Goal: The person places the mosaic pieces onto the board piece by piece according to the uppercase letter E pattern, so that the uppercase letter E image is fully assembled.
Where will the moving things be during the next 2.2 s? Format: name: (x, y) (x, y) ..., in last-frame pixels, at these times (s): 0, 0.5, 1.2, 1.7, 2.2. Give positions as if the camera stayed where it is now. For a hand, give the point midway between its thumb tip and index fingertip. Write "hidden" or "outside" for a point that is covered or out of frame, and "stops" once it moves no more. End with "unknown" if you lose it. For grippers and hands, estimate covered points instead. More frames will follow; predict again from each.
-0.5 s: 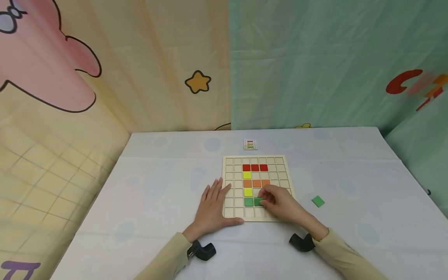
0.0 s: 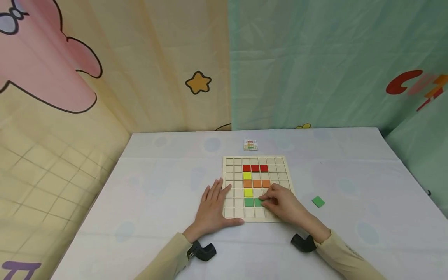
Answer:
green square mosaic tile: (318, 201) (317, 201) (314, 199) (306, 197) hidden
right hand: (260, 204) (287, 197) (314, 203) (303, 200) unknown

